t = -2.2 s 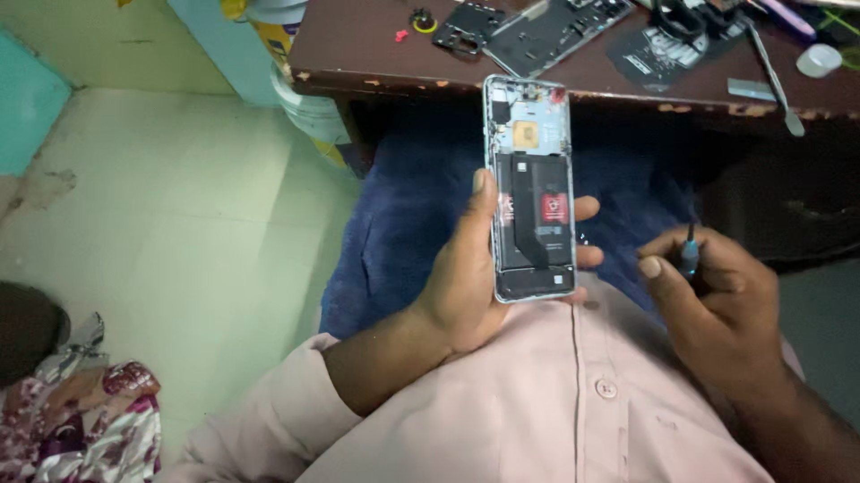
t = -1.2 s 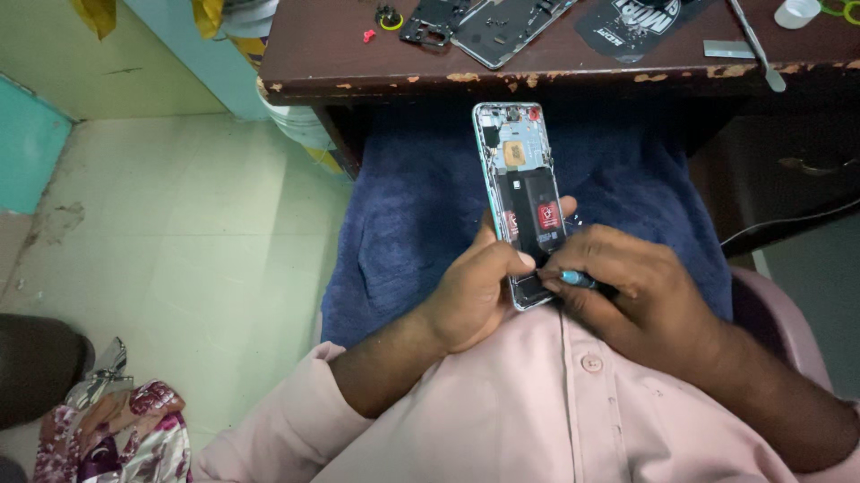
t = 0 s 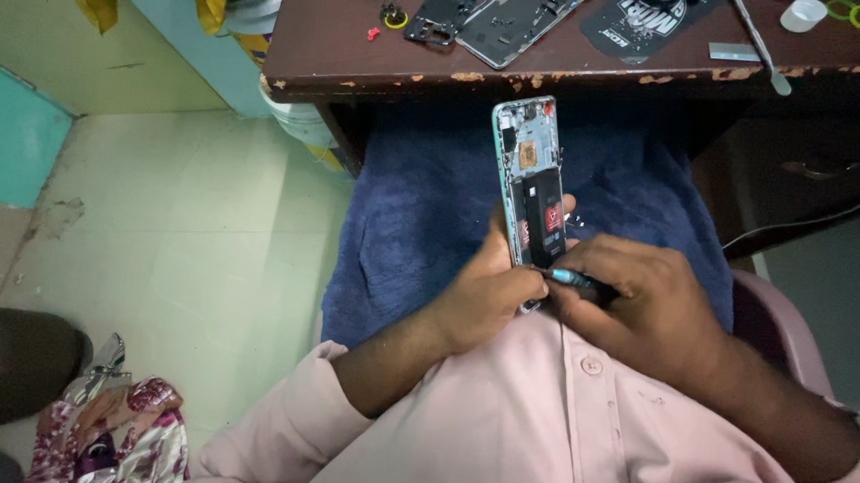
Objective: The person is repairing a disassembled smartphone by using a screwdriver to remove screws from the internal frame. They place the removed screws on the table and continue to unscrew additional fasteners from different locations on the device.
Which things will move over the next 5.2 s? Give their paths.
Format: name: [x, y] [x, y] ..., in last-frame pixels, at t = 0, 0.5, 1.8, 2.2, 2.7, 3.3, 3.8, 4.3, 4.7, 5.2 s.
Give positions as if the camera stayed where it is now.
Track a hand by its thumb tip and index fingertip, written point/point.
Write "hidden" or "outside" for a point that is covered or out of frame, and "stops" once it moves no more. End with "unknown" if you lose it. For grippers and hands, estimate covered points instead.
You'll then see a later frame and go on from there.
disassembled smartphone: [531, 199] [533, 196] [527, 201] [522, 203] [521, 205] [526, 206] [524, 205] [514, 195] [498, 192] [490, 191]
teal precision screwdriver: [578, 280] [590, 264] [597, 231] [634, 229] [669, 246] [623, 251] [616, 266] [584, 276] [578, 275] [570, 264]
left hand: [533, 286]/[538, 182] [532, 290]/[538, 182] [535, 270]/[560, 203] [524, 261]/[548, 189] [511, 268]/[546, 185] [519, 269]/[547, 192] [519, 271]/[549, 196] [501, 237]/[519, 180] [481, 211]/[519, 180] [478, 210]/[513, 181]
right hand: [557, 298]/[558, 279] [556, 285]/[553, 277] [564, 259]/[569, 236] [632, 214]/[626, 184] [619, 258]/[616, 223] [596, 273]/[673, 198] [594, 282]/[649, 221] [604, 282]/[607, 276] [619, 267]/[591, 239] [598, 267]/[578, 228]

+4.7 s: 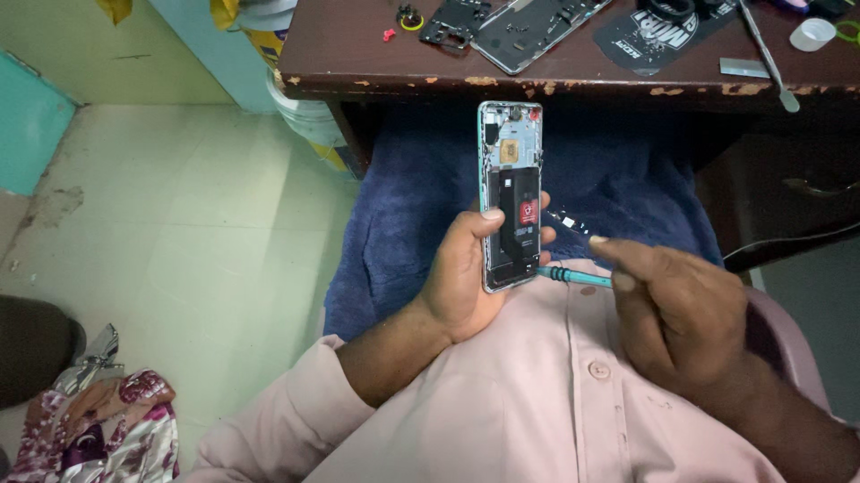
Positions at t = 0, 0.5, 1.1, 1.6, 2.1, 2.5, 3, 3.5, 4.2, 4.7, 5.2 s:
teal precision screwdriver: [589, 279] [582, 268] [576, 272] [575, 269] stops
left hand: [494, 213]/[531, 185] [490, 213]/[525, 186] [489, 213]/[520, 188] [491, 212]/[520, 186] [491, 212]/[519, 188] [491, 214]/[513, 183] stops
right hand: [629, 273]/[603, 244] [610, 272]/[592, 233] [597, 270]/[580, 228] [605, 274]/[583, 216] [590, 275]/[572, 231] [597, 278]/[570, 238] [604, 283]/[570, 236] [588, 282]/[567, 245] [593, 287]/[565, 243] [588, 278]/[568, 236] [593, 284]/[565, 249]

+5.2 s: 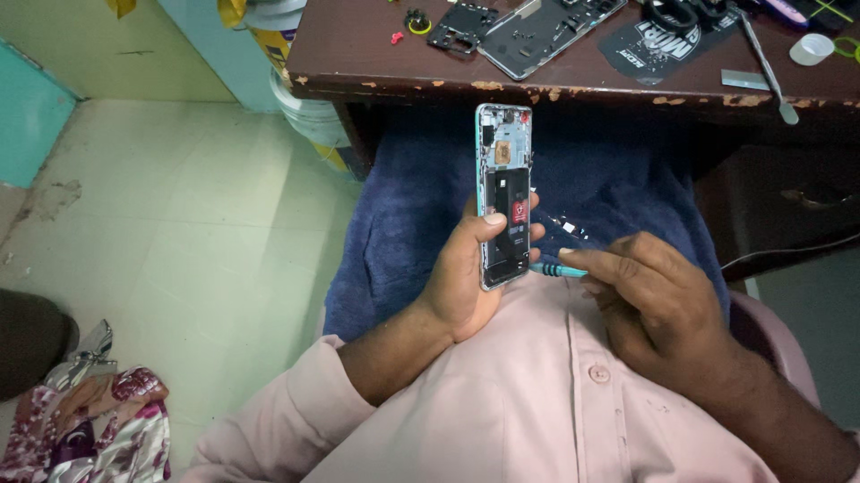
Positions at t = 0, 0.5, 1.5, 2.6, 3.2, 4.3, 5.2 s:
teal precision screwdriver: [574, 272] [575, 270] [633, 185] hidden hidden hidden [593, 282]
left hand: [497, 217]/[516, 183] [499, 220]/[514, 180] [494, 217]/[526, 187] [489, 219]/[514, 191] [489, 217]/[515, 191] [488, 215]/[512, 190] [481, 209]/[534, 192]
right hand: [596, 288]/[571, 253] [591, 277]/[575, 246] [643, 148]/[657, 117] [523, 33]/[512, 24] [523, 23]/[521, 26] unknown

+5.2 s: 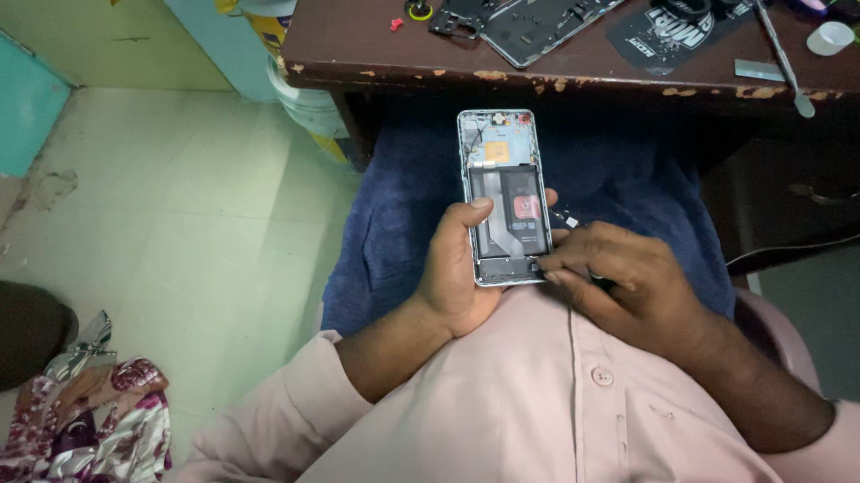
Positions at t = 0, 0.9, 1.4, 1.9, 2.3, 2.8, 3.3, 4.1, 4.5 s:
teal precision screwdriver: [595, 278] hidden hidden [641, 230] [641, 203] [600, 219] [592, 232] [564, 288] [578, 288]
left hand: [482, 202]/[537, 186] [476, 197]/[533, 185] [482, 200]/[535, 187] [485, 200]/[534, 188] [484, 198]/[534, 186] [484, 199]/[544, 197] [485, 202]/[543, 200] [482, 204]/[527, 194] [480, 205]/[525, 198]
right hand: [556, 283]/[544, 264] [550, 296]/[540, 272] [581, 275]/[558, 245] [609, 252]/[631, 187] [604, 257]/[668, 139] [575, 252]/[651, 155] [568, 266]/[636, 177] [578, 290]/[584, 276] [597, 282]/[583, 254]

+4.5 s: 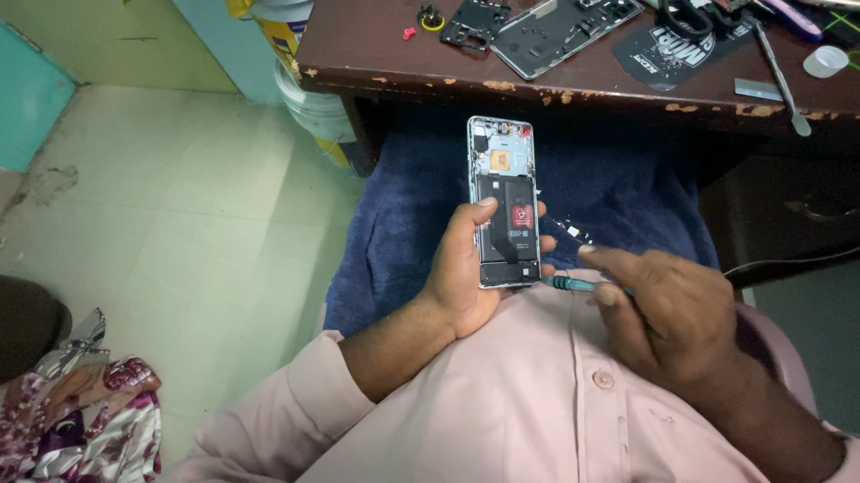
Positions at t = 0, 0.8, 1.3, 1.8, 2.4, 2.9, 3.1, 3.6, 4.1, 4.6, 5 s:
disassembled smartphone: [504, 203] [500, 202] [497, 201] [493, 193] [539, 185] [518, 178] [519, 180] [503, 185] [497, 183] [495, 181] [487, 188]
teal precision screwdriver: [585, 286] [580, 280] [570, 280] [551, 274] [550, 275] [557, 269] [552, 270] [554, 275] [550, 273] [551, 271] [690, 197]
left hand: [487, 204]/[531, 197] [484, 202]/[526, 197] [481, 203]/[522, 196] [471, 194]/[516, 186] [530, 221]/[539, 178] [519, 259]/[521, 168] [521, 260]/[526, 176] [510, 254]/[516, 175] [503, 261]/[508, 182] [501, 250]/[509, 178] [453, 193]/[517, 168]
right hand: [604, 280]/[589, 252] [604, 285]/[580, 243] [588, 297]/[568, 260] [584, 318]/[566, 274] [599, 317]/[566, 276] [581, 311]/[566, 272] [576, 312]/[563, 272] [586, 310]/[564, 276] [560, 286]/[560, 279] [566, 279]/[561, 279] [673, 216]/[664, 169]

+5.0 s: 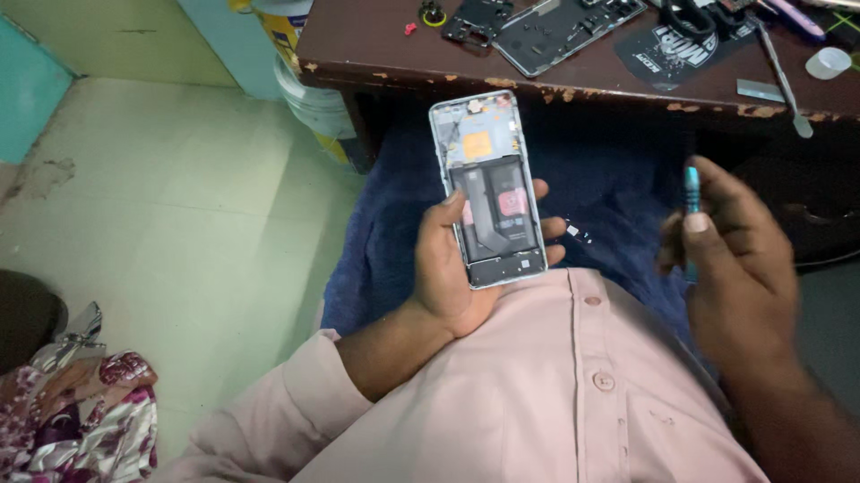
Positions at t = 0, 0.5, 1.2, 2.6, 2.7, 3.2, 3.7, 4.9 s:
disassembled smartphone: [489, 190] [505, 194] [516, 198] [539, 221] [537, 222] [541, 225] [538, 225] [531, 222]
teal precision screwdriver: [692, 204] [614, 241] stops
left hand: [456, 195]/[520, 172] [442, 180]/[533, 175] [472, 185]/[545, 179] [547, 237]/[564, 209] [541, 237]/[559, 208] [542, 236]/[561, 210] [540, 237]/[556, 209] [536, 231]/[556, 207]
right hand: [675, 223]/[667, 176] [614, 250]/[594, 229] [602, 258]/[584, 241] [601, 259]/[585, 247] stops

